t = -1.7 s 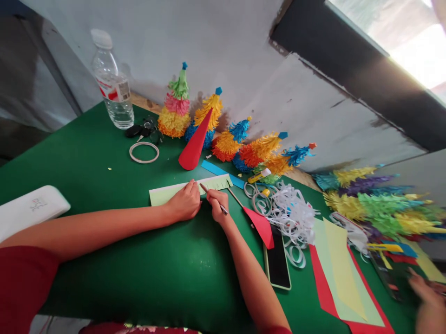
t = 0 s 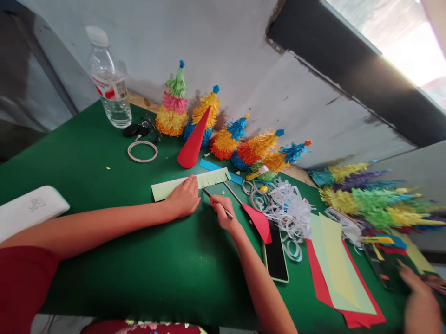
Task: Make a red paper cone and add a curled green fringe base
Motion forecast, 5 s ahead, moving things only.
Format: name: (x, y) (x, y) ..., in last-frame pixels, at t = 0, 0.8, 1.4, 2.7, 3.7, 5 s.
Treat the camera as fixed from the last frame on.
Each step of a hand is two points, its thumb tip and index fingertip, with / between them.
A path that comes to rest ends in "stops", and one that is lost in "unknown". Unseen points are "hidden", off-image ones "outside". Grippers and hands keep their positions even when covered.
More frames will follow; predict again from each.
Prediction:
slim metal craft knife: (217, 203) (211, 191) (217, 204) (218, 194) (214, 203) (210, 191)
right hand: (213, 203)/(215, 209) (208, 191)/(208, 197) (214, 205)/(215, 212) (215, 194)/(216, 201) (211, 205)/(213, 210) (206, 192)/(207, 197)

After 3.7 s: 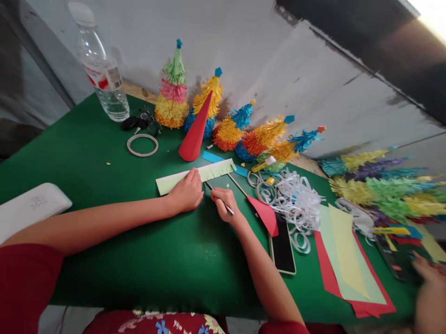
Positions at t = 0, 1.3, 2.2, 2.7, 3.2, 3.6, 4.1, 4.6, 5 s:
slim metal craft knife: (219, 198) (214, 185) (214, 186) (213, 186) (223, 200) (212, 185) (218, 197) (219, 184) (213, 184)
right hand: (216, 199)/(218, 205) (210, 186)/(211, 192) (210, 186)/(211, 192) (209, 186)/(210, 192) (219, 200)/(221, 207) (208, 185)/(209, 191) (214, 198)/(215, 204) (216, 185)/(216, 192) (210, 184)/(210, 190)

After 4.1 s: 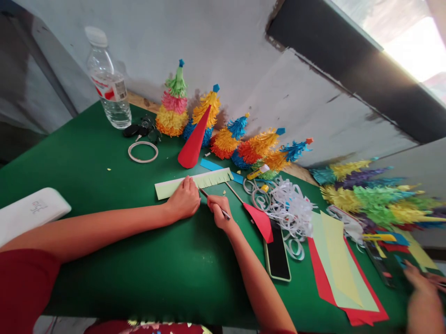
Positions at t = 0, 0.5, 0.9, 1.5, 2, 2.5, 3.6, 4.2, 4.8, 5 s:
slim metal craft knife: (215, 203) (216, 190) (211, 190) (208, 190) (220, 204) (211, 189) (212, 189) (209, 191) (215, 189) (211, 187)
right hand: (211, 203)/(212, 210) (213, 191)/(213, 198) (207, 190)/(208, 196) (204, 191)/(206, 196) (216, 204)/(218, 211) (208, 188)/(208, 195) (209, 189)/(210, 196) (206, 192)/(208, 199) (211, 190)/(212, 197) (208, 187)/(208, 193)

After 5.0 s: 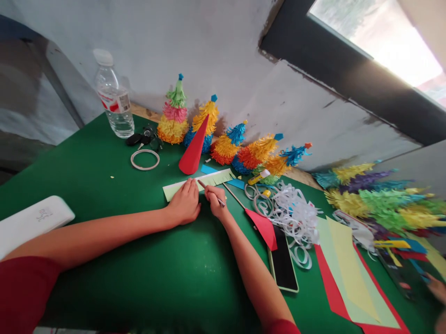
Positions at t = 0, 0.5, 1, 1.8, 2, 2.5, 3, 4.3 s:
slim metal craft knife: (211, 193) (209, 193) (223, 207) (210, 195) (214, 206) (208, 193) (208, 195) (230, 192)
left hand: (200, 203)/(197, 184) (202, 204)/(197, 184) (204, 205)/(196, 184) (203, 205)/(195, 184) (203, 205)/(195, 185) (202, 204)/(194, 184) (201, 204)/(194, 184) (207, 207)/(210, 192)
right hand: (208, 192)/(208, 199) (207, 194)/(208, 200) (218, 207)/(220, 215) (206, 196)/(208, 202) (210, 206)/(212, 212) (206, 194)/(207, 200) (204, 196)/(207, 202) (239, 198)/(240, 204)

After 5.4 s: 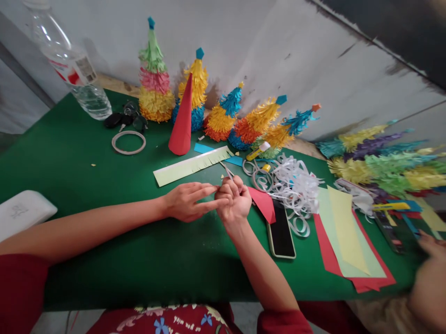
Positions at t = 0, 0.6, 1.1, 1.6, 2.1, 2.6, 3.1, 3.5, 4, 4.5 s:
slim metal craft knife: (232, 181) (229, 180) (230, 166) (224, 167) (205, 172) (201, 176) (206, 188) (205, 177) (199, 177) (206, 190)
left hand: (205, 207)/(225, 203) (204, 209)/(218, 203) (205, 208)/(205, 208) (183, 187)/(190, 177) (183, 188)/(188, 175) (184, 187)/(186, 170) (184, 186)/(185, 169) (183, 186)/(184, 170) stops
right hand: (235, 182)/(240, 192) (234, 182)/(238, 192) (239, 171)/(240, 178) (229, 171)/(230, 177) (202, 173)/(203, 180) (198, 177)/(200, 183) (201, 188)/(204, 194) (202, 179)/(204, 187) (195, 177)/(197, 184) (202, 190)/(205, 196)

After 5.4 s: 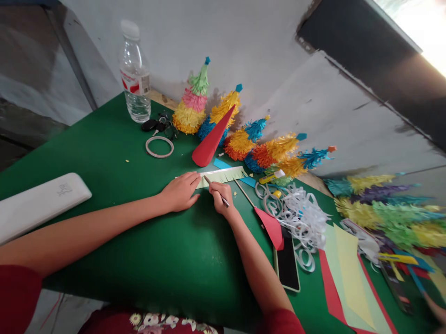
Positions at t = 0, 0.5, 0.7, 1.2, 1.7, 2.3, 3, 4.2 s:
slim metal craft knife: (217, 191) (221, 206) (225, 204) (215, 192) (221, 207) (214, 191) (221, 197) (220, 208)
right hand: (213, 191)/(214, 197) (217, 206)/(220, 212) (220, 203)/(222, 210) (211, 191)/(212, 197) (218, 207)/(220, 213) (211, 191)/(211, 197) (217, 197)/(217, 205) (216, 206)/(217, 213)

